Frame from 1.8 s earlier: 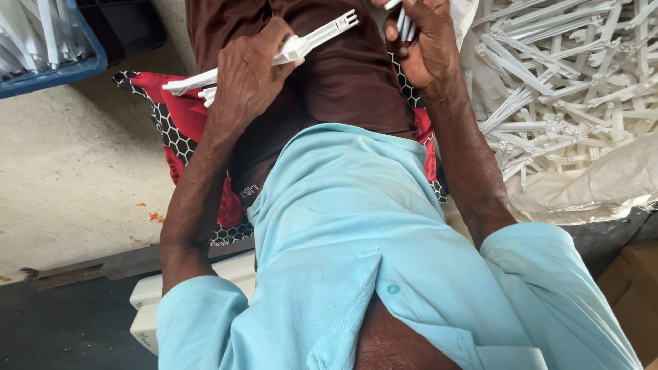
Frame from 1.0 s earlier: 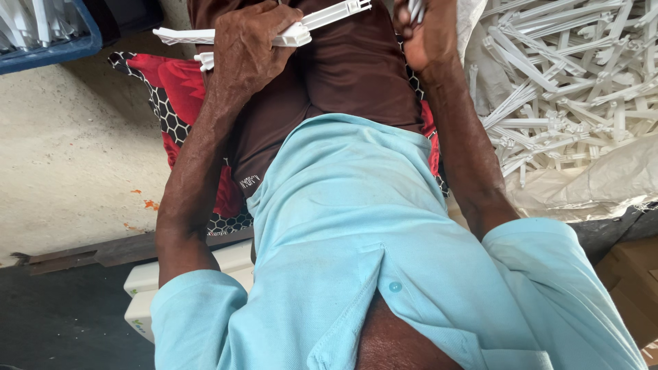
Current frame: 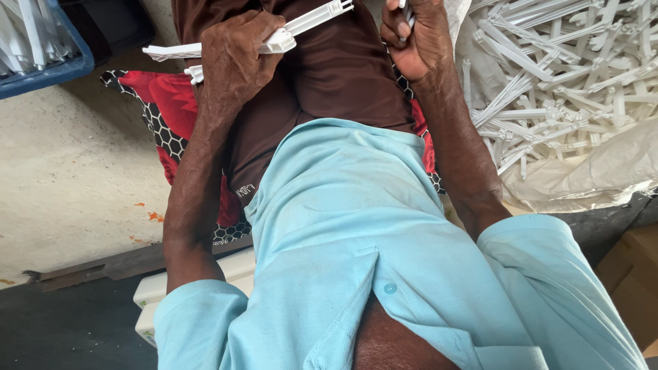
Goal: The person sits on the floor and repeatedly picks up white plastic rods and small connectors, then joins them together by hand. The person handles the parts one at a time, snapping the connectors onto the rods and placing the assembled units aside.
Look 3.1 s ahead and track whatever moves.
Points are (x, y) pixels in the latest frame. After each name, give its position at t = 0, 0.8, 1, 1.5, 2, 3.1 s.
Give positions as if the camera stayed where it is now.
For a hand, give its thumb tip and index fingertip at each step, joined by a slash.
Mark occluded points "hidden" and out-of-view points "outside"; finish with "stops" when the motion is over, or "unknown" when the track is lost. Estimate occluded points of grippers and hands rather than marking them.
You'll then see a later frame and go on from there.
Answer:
right hand: outside/(409, 1) outside outside outside/(370, 1) outside/(371, 13) (372, 3)/(376, 18)

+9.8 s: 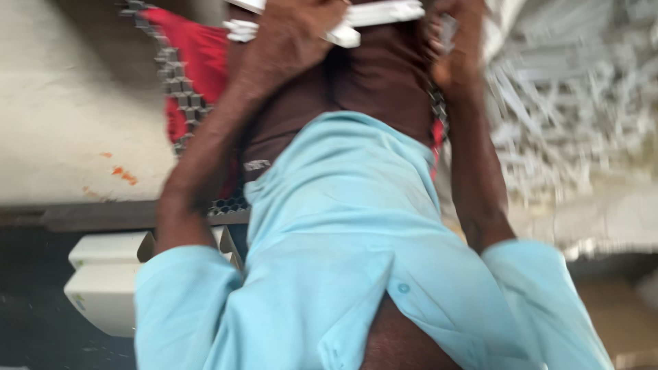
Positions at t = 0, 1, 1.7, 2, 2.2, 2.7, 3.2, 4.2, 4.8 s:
bunch of white plastic rods: (329, 21) outside (320, 36) (308, 29) (315, 37) stops
small white plastic connectors: (447, 31) (456, 25) (441, 32) (438, 31) (431, 28) (403, 30) hidden hidden hidden
left hand: (332, 23)/(332, 13) outside (367, 48)/(366, 24) (349, 31)/(324, 28) (351, 33)/(326, 33) (354, 38)/(328, 28) (356, 39)/(337, 22) (348, 41)/(343, 17) (348, 42)/(341, 16)
right hand: (456, 2)/(445, 14) (474, 26)/(476, 15) (460, 20)/(448, 21) (454, 25)/(445, 29) (445, 26)/(445, 31) (416, 30)/(421, 45) (406, 23)/(408, 45) (410, 28)/(405, 44) (412, 25)/(413, 50)

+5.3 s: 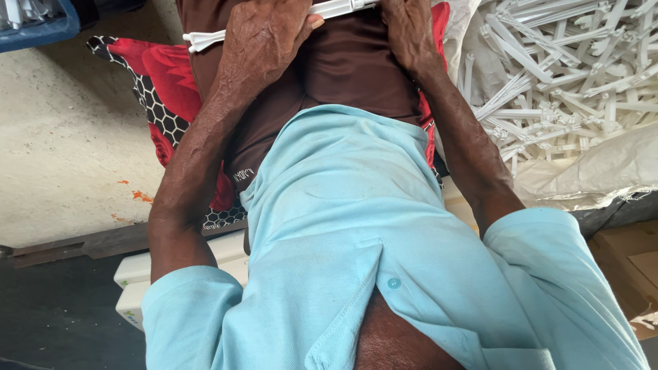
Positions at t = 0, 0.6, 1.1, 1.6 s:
left hand: (316, 22)/outside (316, 23)/(300, 10) (318, 23)/(304, 10) (320, 21)/(303, 15)
right hand: outside/(386, 4) (387, 6)/(386, 10) stops

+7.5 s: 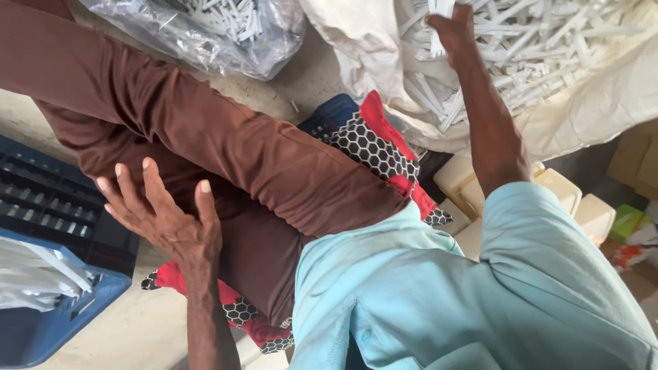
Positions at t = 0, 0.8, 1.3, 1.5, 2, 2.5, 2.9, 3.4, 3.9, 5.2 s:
bunch of white plastic rods: hidden (248, 201) (256, 230) (269, 234) (244, 262) (236, 277) (252, 281) (257, 254) (251, 257) (257, 224)
small white plastic connectors: hidden hidden hidden hidden hidden hidden hidden (304, 215) (315, 191) (317, 181)
left hand: (204, 182)/(150, 165) (262, 244)/(257, 220) (260, 264)/(262, 237) (253, 299)/(248, 264) (293, 308)/(264, 293) (257, 283)/(231, 278) (267, 289)/(249, 267) (270, 259)/(242, 262) (262, 265)/(243, 260) (270, 230)/(244, 228)

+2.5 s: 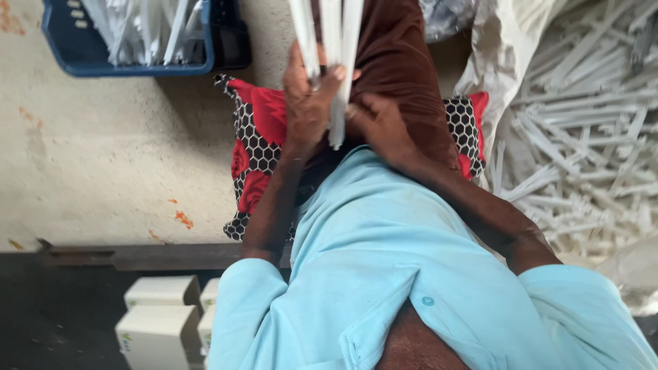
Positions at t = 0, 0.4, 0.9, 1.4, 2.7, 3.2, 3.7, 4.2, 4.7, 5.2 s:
bunch of white plastic rods: (333, 46) (332, 71) (330, 90) (325, 87) (341, 83) (344, 85) stops
small white plastic connectors: hidden hidden (399, 75) (425, 59) (416, 80) hidden hidden hidden hidden hidden
left hand: (339, 68)/(325, 48) (332, 93)/(334, 69) (333, 105)/(314, 86) (326, 101)/(316, 86) (346, 95)/(329, 80) (349, 97)/(331, 83) (350, 98)/(330, 86) (349, 100)/(333, 85) (349, 101)/(334, 85) (349, 103)/(338, 82)
right hand: (351, 107)/(357, 110) (406, 45)/(396, 41) (422, 28)/(388, 50) (427, 50)/(429, 41) (423, 80)/(425, 78) (422, 81)/(425, 84) unknown

